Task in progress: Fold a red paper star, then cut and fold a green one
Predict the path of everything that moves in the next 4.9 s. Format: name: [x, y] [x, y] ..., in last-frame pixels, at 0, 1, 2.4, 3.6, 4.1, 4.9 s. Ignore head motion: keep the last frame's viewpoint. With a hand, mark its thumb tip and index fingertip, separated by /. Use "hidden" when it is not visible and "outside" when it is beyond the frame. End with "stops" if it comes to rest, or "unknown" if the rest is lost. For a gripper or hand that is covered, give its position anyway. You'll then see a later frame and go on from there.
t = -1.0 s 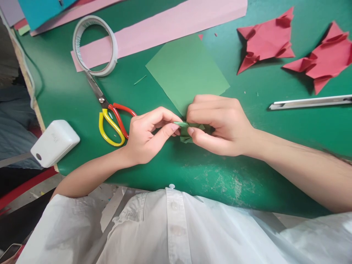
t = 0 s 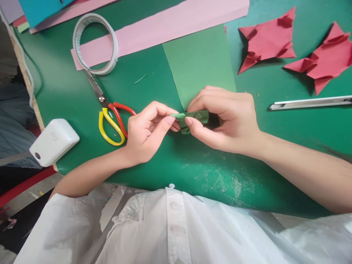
folded green origami star: [191, 120] [193, 128] [192, 126] [193, 127] [192, 127] [191, 122]
left hand: [175, 116]/[180, 119] [182, 123]/[179, 123] [181, 123]/[181, 125] [179, 122]/[179, 124] [181, 120]/[173, 123] [178, 119]/[177, 120]
right hand: [186, 117]/[192, 124] [185, 122]/[189, 130] [186, 121]/[192, 129] [186, 119]/[189, 129] [184, 119]/[188, 129] [185, 118]/[191, 123]

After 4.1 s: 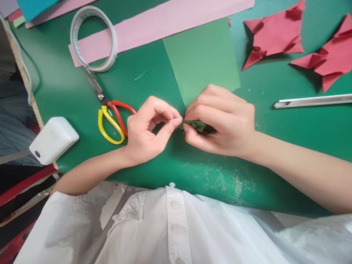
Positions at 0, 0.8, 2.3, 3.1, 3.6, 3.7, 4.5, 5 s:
folded green origami star: [194, 125] [192, 120] [186, 123] [182, 120] [181, 121] [182, 121] [182, 124] [180, 121]
left hand: [182, 119]/[174, 122] [179, 117]/[177, 118] [172, 110]/[171, 113] [181, 120]/[181, 101] [182, 122]/[188, 110] [183, 122]/[185, 112] [179, 119]/[180, 112] [176, 115]/[176, 112]
right hand: [185, 118]/[189, 128] [186, 117]/[192, 122] [192, 109]/[196, 121] [190, 116]/[191, 116] [187, 118]/[188, 118] [187, 119]/[187, 117] [190, 115]/[183, 115] [186, 118]/[182, 113]

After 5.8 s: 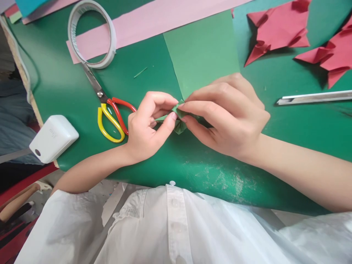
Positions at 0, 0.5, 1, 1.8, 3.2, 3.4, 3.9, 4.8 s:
folded green origami star: [179, 119] [182, 122] [182, 121] [183, 124] stops
left hand: [177, 112]/[178, 104] [183, 119]/[182, 107] [187, 121]/[181, 110] [191, 122]/[180, 113] [185, 115]/[180, 123] [185, 116]/[178, 124] [180, 113]/[178, 123] [178, 113]/[178, 116]
right hand: [185, 113]/[181, 109] [188, 107]/[186, 111] [189, 106]/[189, 113] [188, 109]/[189, 113] [187, 109]/[194, 115] [188, 108]/[192, 116] [182, 119]/[191, 120] [185, 118]/[192, 125]

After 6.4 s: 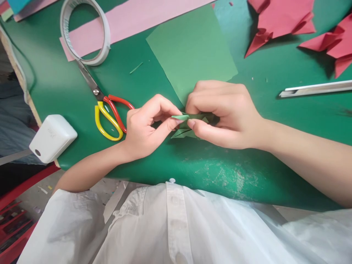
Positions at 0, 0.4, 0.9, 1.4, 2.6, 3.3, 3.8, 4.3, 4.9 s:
folded green origami star: [187, 125] [189, 127] [184, 125] [190, 129] [190, 131] [191, 132] [189, 130] stops
left hand: [183, 117]/[179, 119] [182, 118]/[180, 122] [180, 113]/[174, 117] [184, 114]/[179, 116] [182, 116]/[184, 117] [184, 119]/[184, 117] [182, 114]/[179, 119] [180, 112]/[176, 119] [181, 110]/[175, 120]
right hand: [188, 118]/[200, 127] [189, 119]/[206, 129] [185, 112]/[192, 125] [189, 113]/[198, 126] [185, 114]/[191, 127] [186, 114]/[191, 128] [186, 113]/[191, 128] [178, 120]/[185, 124] [179, 116]/[184, 125]

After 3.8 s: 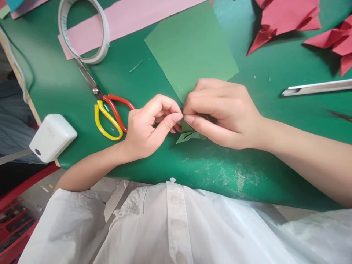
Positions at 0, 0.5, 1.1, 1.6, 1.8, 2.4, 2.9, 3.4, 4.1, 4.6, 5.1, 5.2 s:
folded green origami star: [189, 130] [187, 127] [187, 129] [186, 127] [186, 128] [184, 127] [184, 125] [181, 119] [181, 117] [180, 120] [182, 117] [186, 119]
left hand: [183, 113]/[179, 118] [181, 111]/[176, 118] [181, 109]/[175, 120] [178, 109]/[175, 116] [179, 111]/[176, 121] [183, 117]/[177, 122] [184, 119]/[176, 126] [174, 112]/[171, 122] [179, 115]/[173, 125] [174, 107]/[170, 122] [168, 107]/[183, 109] [177, 113]/[188, 98]
right hand: [186, 112]/[192, 127] [179, 119]/[186, 124] [179, 115]/[185, 124] [180, 114]/[188, 124] [181, 115]/[189, 125] [183, 112]/[191, 124] [183, 111]/[191, 123] [188, 108]/[198, 121] [187, 108]/[196, 116] [187, 114]/[196, 121] [192, 107]/[208, 116] [193, 107]/[208, 117]

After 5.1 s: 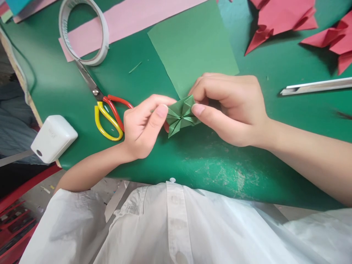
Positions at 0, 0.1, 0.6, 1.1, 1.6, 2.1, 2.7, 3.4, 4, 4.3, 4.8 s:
folded green origami star: [181, 117] [185, 119] [185, 123] [185, 123] [179, 123] [174, 120] [179, 115] [183, 119] [184, 121] [183, 123] [180, 123]
left hand: [167, 107]/[182, 109] [175, 113]/[186, 98] [183, 121]/[188, 115] [180, 121]/[187, 114] [174, 120]/[181, 112] [173, 117]/[181, 109] [177, 111]/[175, 101] [186, 118]/[178, 105] [188, 119]/[178, 105] [181, 113]/[178, 105] [178, 114]/[174, 105]
right hand: [191, 107]/[207, 115] [192, 107]/[206, 116] [188, 110]/[199, 120] [191, 109]/[201, 121] [185, 111]/[190, 121] [179, 119]/[185, 111] [187, 103]/[180, 105] [182, 103]/[185, 108] [182, 103]/[188, 111] [182, 103]/[189, 112] [179, 116]/[186, 116]

